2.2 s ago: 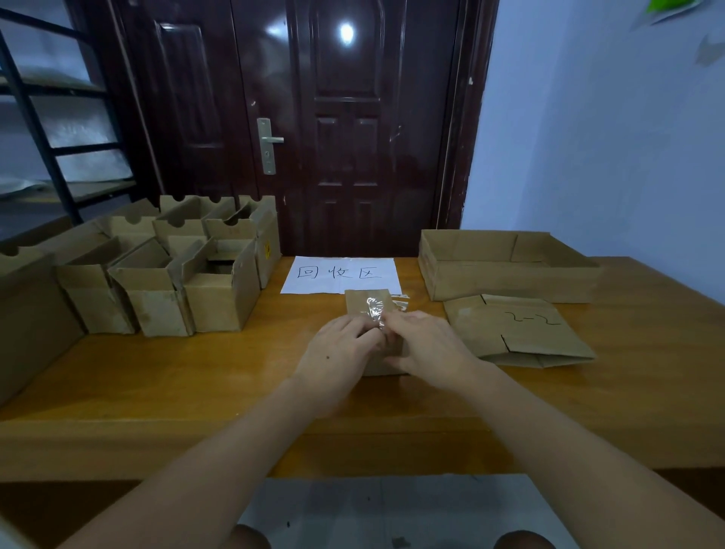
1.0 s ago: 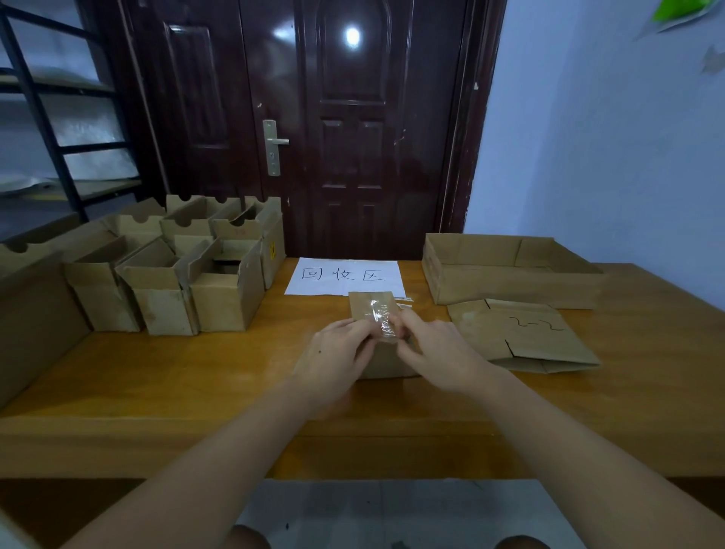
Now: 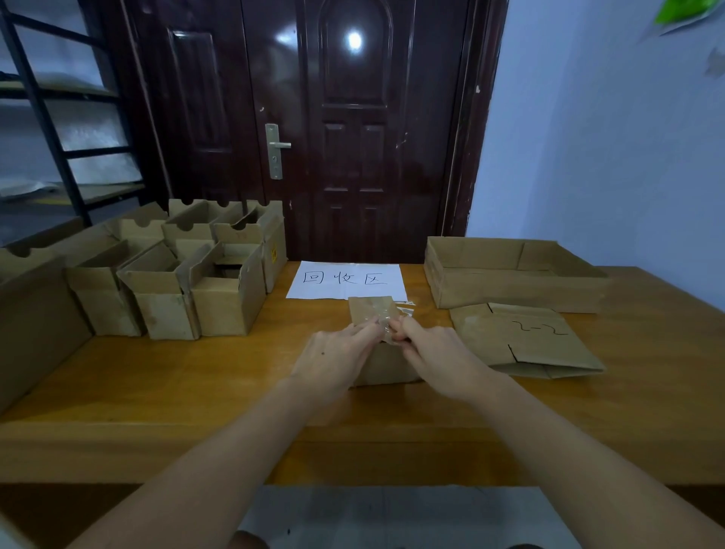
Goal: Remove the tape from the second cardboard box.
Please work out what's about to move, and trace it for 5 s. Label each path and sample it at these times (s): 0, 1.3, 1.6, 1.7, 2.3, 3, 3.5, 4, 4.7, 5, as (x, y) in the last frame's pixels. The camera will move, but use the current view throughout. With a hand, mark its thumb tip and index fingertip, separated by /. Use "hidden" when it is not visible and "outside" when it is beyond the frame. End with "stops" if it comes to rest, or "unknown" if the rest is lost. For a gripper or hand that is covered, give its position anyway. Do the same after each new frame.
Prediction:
small brown cardboard box: (382, 346) (376, 349) (388, 359) (389, 365) (370, 376) (371, 375) (370, 377) (375, 381) stops
strip of clear tape: (386, 326) (377, 321) (383, 329) (378, 334) (358, 333) (360, 329) (369, 338) (369, 346) stops
left hand: (377, 343)/(379, 339) (368, 355)/(379, 351) (360, 356)/(372, 358) (361, 353)/(371, 359) (331, 324)/(341, 319) (358, 302)/(362, 299) (358, 316)/(354, 318) (357, 315)/(364, 325) (359, 321)/(359, 330) (363, 320)/(367, 333)
right hand: (398, 341)/(392, 331) (387, 362)/(384, 344) (404, 369)/(381, 312) (404, 380)/(372, 313) (352, 371)/(381, 337) (366, 317)/(362, 301) (378, 304)/(382, 302) (369, 330)/(366, 316) (368, 334)/(366, 315) (372, 328)/(368, 324)

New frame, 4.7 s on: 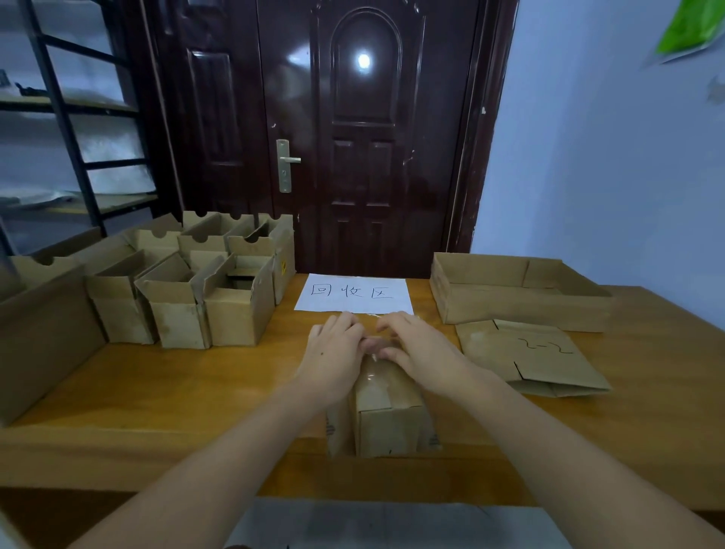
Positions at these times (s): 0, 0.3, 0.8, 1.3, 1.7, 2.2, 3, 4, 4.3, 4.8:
small brown cardboard box: (384, 397) (385, 398) (384, 397) (384, 392) (383, 390) (382, 388) (382, 386) (380, 375) stops
strip of clear tape: (374, 363) (377, 363) (380, 367) (378, 371) (379, 370) (378, 370) (379, 368) (388, 367) (384, 370) (380, 377)
left hand: (368, 334)/(367, 343) (372, 334)/(376, 347) (375, 342)/(369, 347) (376, 341)/(372, 341) (377, 348)/(371, 351) (376, 354)/(376, 357) (379, 359)/(373, 365) (377, 366)/(373, 370) (381, 371)/(376, 371) (380, 385)/(381, 371)
right hand: (377, 347)/(375, 329) (381, 342)/(377, 338) (377, 350)/(375, 334) (379, 349)/(379, 339) (385, 343)/(383, 345) (386, 351)/(377, 351) (388, 366)/(390, 368) (394, 376)/(387, 361) (399, 373)/(390, 353) (392, 382)/(390, 381)

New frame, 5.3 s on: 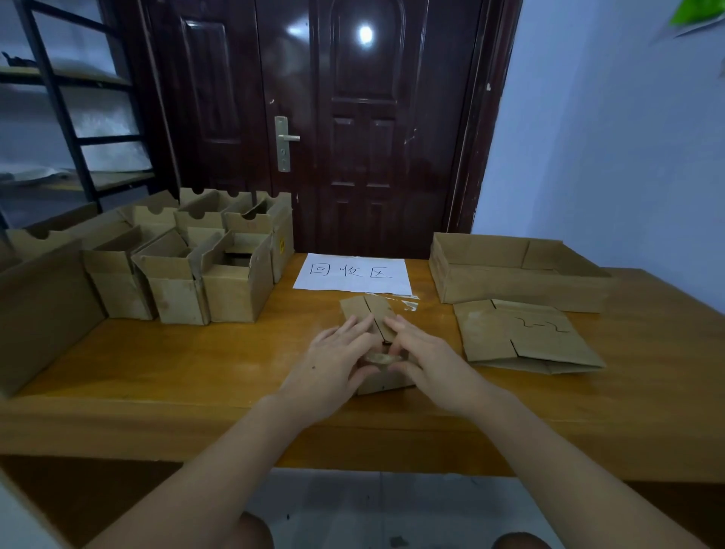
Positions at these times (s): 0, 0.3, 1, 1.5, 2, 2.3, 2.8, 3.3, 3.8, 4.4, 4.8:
strip of clear tape: (381, 358) (381, 363) (381, 356) (387, 310) (421, 269) (460, 264) hidden hidden hidden hidden hidden
left hand: (377, 364)/(380, 355) (373, 358)/(373, 364) (376, 352)/(376, 357) (386, 314)/(379, 306) (429, 267)/(404, 280) (432, 272)/(417, 260) (410, 268)/(399, 259) (375, 308)/(375, 301) (346, 331)/(370, 292) (360, 338)/(376, 311) (349, 335)/(377, 310)
right hand: (391, 362)/(390, 361) (383, 378)/(388, 369) (383, 364)/(384, 351) (398, 318)/(394, 305) (437, 268)/(437, 265) (470, 250)/(467, 241) (442, 267)/(437, 250) (380, 331)/(371, 304) (431, 313)/(401, 319) (434, 333)/(406, 295) (444, 325)/(392, 308)

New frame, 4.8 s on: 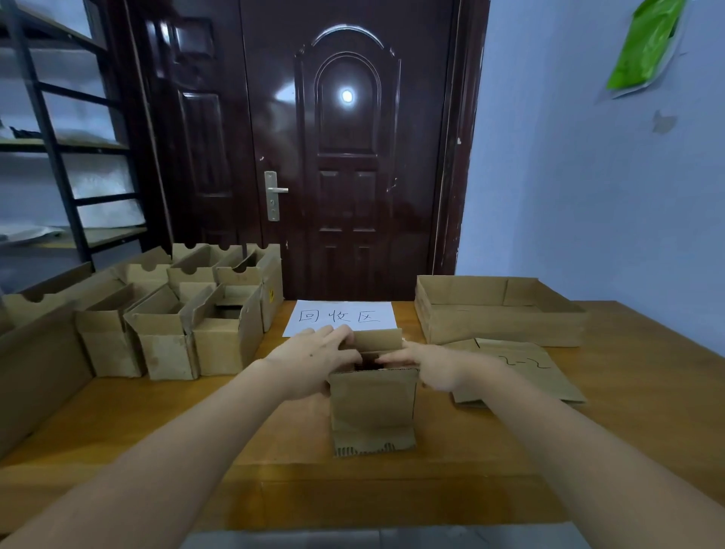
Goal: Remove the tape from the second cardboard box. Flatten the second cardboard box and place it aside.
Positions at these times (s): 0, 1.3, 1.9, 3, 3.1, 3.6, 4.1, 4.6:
small brown cardboard box: (373, 394) (374, 364) (378, 387) (418, 367) (444, 353) (501, 372) stops
left hand: (337, 383)/(363, 356) (343, 352)/(322, 353) (361, 415)/(344, 349) (401, 389)/(389, 340) (430, 373)/(410, 325) (494, 382)/(463, 354) (497, 386)/(478, 354) (502, 392)/(478, 355)
right hand: (428, 368)/(377, 353) (412, 352)/(433, 312) (405, 431)/(409, 346) (447, 402)/(440, 342) (476, 387)/(468, 323) (536, 397)/(533, 360) (508, 392)/(526, 378) (511, 400)/(523, 376)

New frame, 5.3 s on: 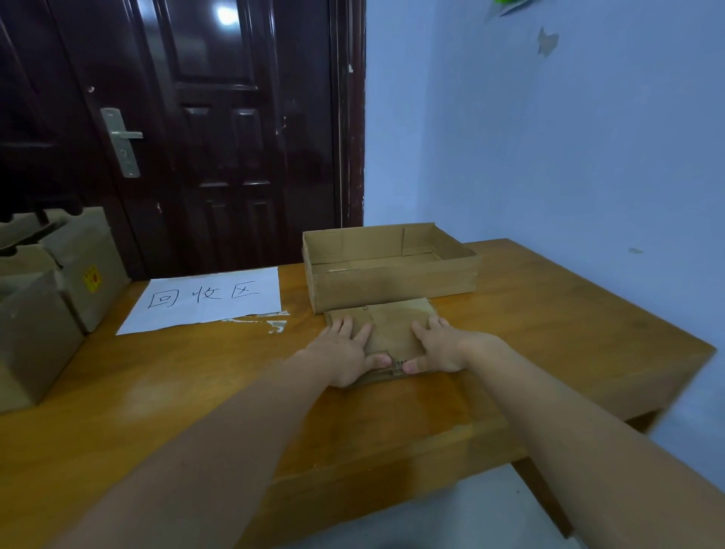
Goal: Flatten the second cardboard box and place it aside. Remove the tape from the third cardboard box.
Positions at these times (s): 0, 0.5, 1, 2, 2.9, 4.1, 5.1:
small brown cardboard box: (385, 336) (366, 332) stops
larger brown cardboard box: outside outside outside outside outside (187, 373) (200, 359)
left hand: (389, 355)/(367, 320) (325, 364)/(317, 325) outside outside outside (230, 347)/(214, 346) (149, 414)/(136, 381)
right hand: (401, 366)/(415, 317) (323, 361)/(324, 312) (24, 396)/(20, 341) outside outside (258, 439)/(285, 321) (257, 392)/(274, 344)

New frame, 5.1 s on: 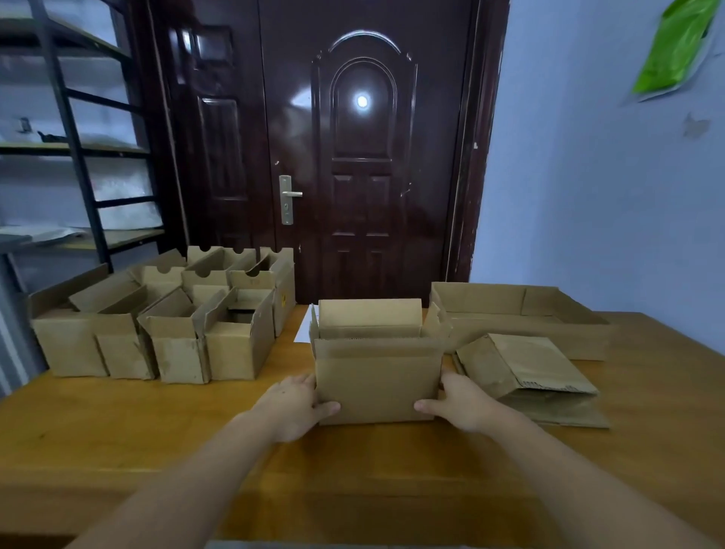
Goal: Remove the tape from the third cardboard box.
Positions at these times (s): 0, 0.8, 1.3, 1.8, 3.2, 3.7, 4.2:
larger brown cardboard box: (375, 368) (366, 330) (373, 370) (376, 377) (373, 401) (382, 403) (380, 401)
left hand: (339, 401)/(323, 376) (328, 317)/(306, 328) (348, 335)/(313, 357) (349, 349)/(323, 360) (399, 393)/(373, 370) (389, 414)/(389, 359) (382, 404)/(382, 360)
right hand: (413, 403)/(422, 370) (423, 295)/(423, 319) (431, 319)/(433, 324) (434, 318)/(433, 324) (391, 405)/(375, 375) (397, 409)/(388, 364) (388, 411)/(385, 362)

